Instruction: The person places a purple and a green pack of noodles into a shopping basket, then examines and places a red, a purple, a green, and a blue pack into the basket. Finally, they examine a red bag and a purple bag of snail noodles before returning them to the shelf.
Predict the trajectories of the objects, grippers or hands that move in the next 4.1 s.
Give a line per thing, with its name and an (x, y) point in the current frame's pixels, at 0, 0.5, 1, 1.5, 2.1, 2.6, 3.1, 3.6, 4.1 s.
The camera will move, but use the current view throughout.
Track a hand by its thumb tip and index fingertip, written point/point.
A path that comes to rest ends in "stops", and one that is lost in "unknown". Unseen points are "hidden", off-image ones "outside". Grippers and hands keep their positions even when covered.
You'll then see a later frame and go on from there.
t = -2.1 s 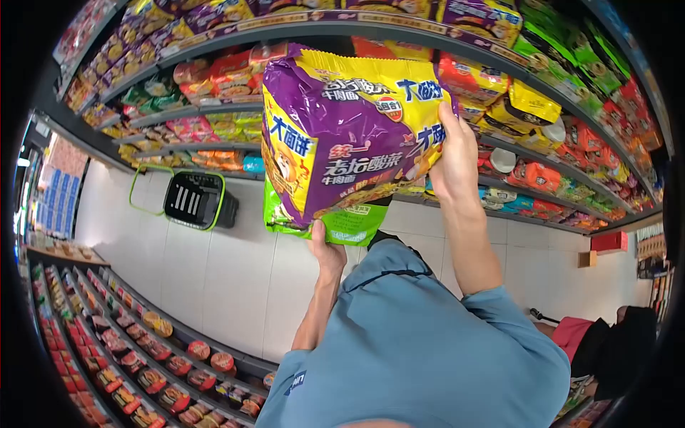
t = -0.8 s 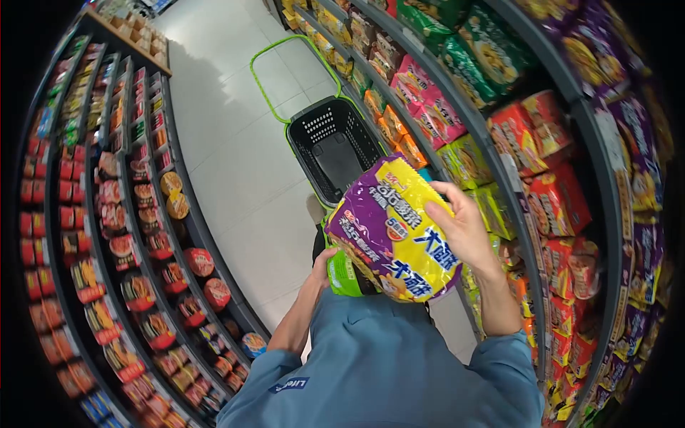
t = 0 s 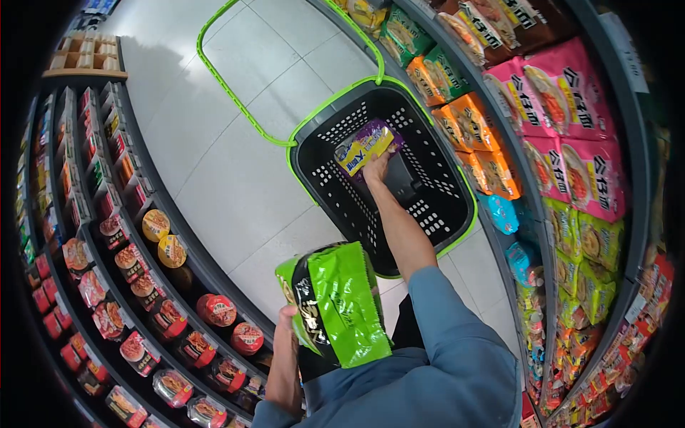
purple and yellow noodle multipack: (367, 148) (380, 168) stops
green noodle multipack: (335, 304) (371, 258) (414, 208) (406, 196) stops
left hand: (294, 308)/(311, 293) (335, 256)/(348, 250) (392, 204)/(388, 205) (392, 206)/(394, 198) (311, 245)/(311, 244) (261, 352)/(266, 349) (199, 301)/(206, 296) (176, 274)/(182, 270) (176, 269)/(182, 265)
right hand: (375, 153)/(380, 152) (423, 202)/(400, 207) (437, 220)/(444, 206) (400, 218)/(408, 208) (465, 283)/(463, 281) (440, 325)/(438, 316) (427, 357)/(424, 353) (376, 358)/(375, 350) (416, 291)/(408, 290)

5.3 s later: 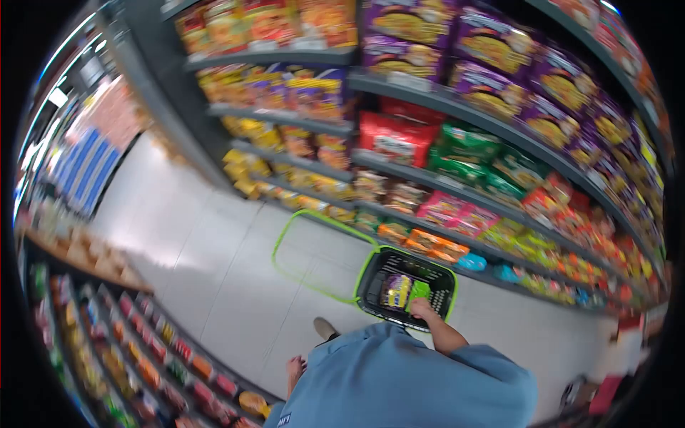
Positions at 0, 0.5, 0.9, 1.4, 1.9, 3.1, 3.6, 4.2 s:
left hand: (301, 356)/(301, 357) (259, 350)/(261, 350) (251, 335)/(254, 337) (219, 302)/(222, 304) (211, 263)/(213, 265) (202, 214)/(205, 217) (209, 103)/(209, 98) (223, 80)/(226, 79)
right hand: (411, 308)/(408, 309) (383, 329)/(383, 331) (362, 306)/(363, 307) (292, 237)/(294, 240) (334, 283)/(332, 287) (268, 255)/(268, 257) (278, 216)/(276, 217) (247, 134)/(253, 133)

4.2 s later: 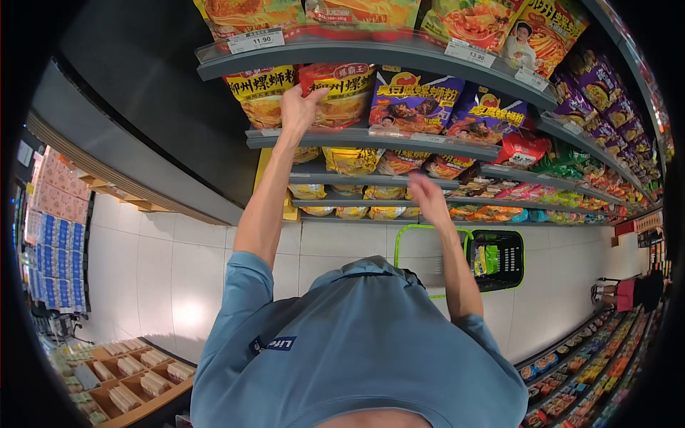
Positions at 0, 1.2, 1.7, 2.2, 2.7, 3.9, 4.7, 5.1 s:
red and yellow snail noodle bag: (338, 94) (370, 154) (371, 175) (377, 180) (378, 180) (383, 186) (368, 201) (371, 217)
left hand: (324, 91)/(321, 87) (353, 184)/(350, 169) (362, 201)/(361, 187) (367, 206)/(364, 190) (367, 204)/(365, 191) (373, 210)/(369, 197) (357, 224)/(356, 214) (356, 232)/(355, 224)
right hand: (414, 186)/(412, 179) (417, 140)/(408, 134) (399, 204)/(396, 186) (403, 209)/(401, 194) (404, 207)/(401, 193) (407, 212)/(404, 199) (389, 225)/(387, 213) (387, 237)/(386, 228)

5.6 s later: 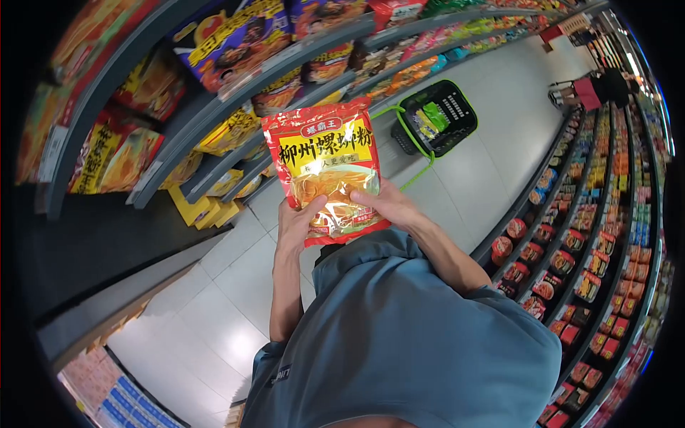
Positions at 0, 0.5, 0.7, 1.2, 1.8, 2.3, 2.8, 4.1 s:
red and yellow snail noodle bag: (326, 171) (419, 153) (434, 147) (431, 124) stops
purple snail noodle bag: (233, 41) (233, 41) (233, 41) (233, 41) (233, 41) (233, 41) (233, 37) (349, 88)
left hand: (324, 199)/(319, 185) (378, 180)/(369, 174) (379, 213)/(371, 212) (385, 273)/(381, 277) (367, 234)/(364, 241) (215, 98)/(204, 99) (200, 77)/(196, 85) (336, 135)/(305, 120)
right hand: (354, 194)/(351, 180) (444, 156)/(435, 157) (450, 142)/(444, 144) (443, 120)/(439, 126) (442, 157)/(441, 159) (325, 79)/(318, 61) (269, 22)/(277, 11) (433, 114)/(408, 68)

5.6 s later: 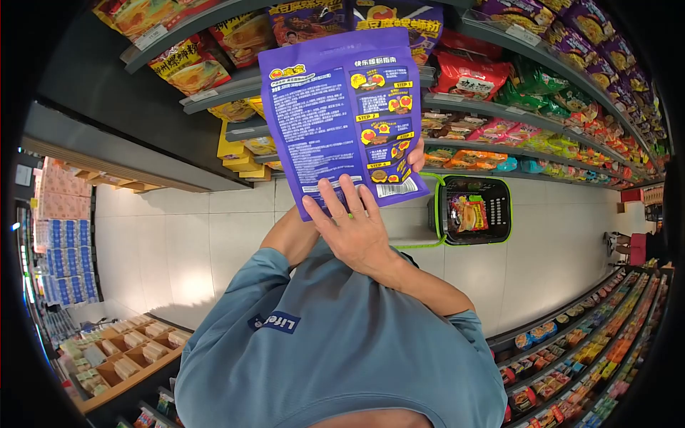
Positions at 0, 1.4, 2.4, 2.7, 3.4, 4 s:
purple snail noodle bag: (342, 120) (474, 222) (470, 212) stops
left hand: (369, 126)/(413, 139) (317, 294)/(315, 291) (377, 278)/(371, 275) (355, 254)/(353, 257) (344, 233)/(341, 235) (365, 221)/(347, 223)
right hand: (330, 223)/(314, 200) (480, 235)/(480, 231) (479, 253)/(475, 255) (474, 268)/(469, 269) (444, 296)/(441, 295) (472, 318)/(471, 317)

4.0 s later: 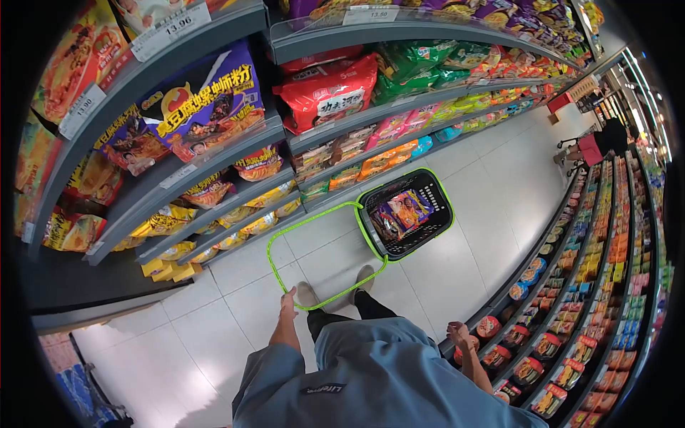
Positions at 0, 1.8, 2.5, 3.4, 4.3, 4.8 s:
black shopping basket with green handle: (406, 214) (462, 184) (488, 168) (511, 155) (524, 143) (529, 140)
left hand: (296, 289)/(283, 295) (370, 275)/(367, 276) (440, 230)/(435, 231) (486, 211)/(482, 215) (492, 185)/(488, 184) (528, 152)/(525, 155)
right hand: (448, 327)/(447, 325) (461, 201)/(457, 203) (510, 167)/(507, 169) (542, 156)/(542, 158) (548, 140)/(547, 144) (551, 136)/(549, 139)

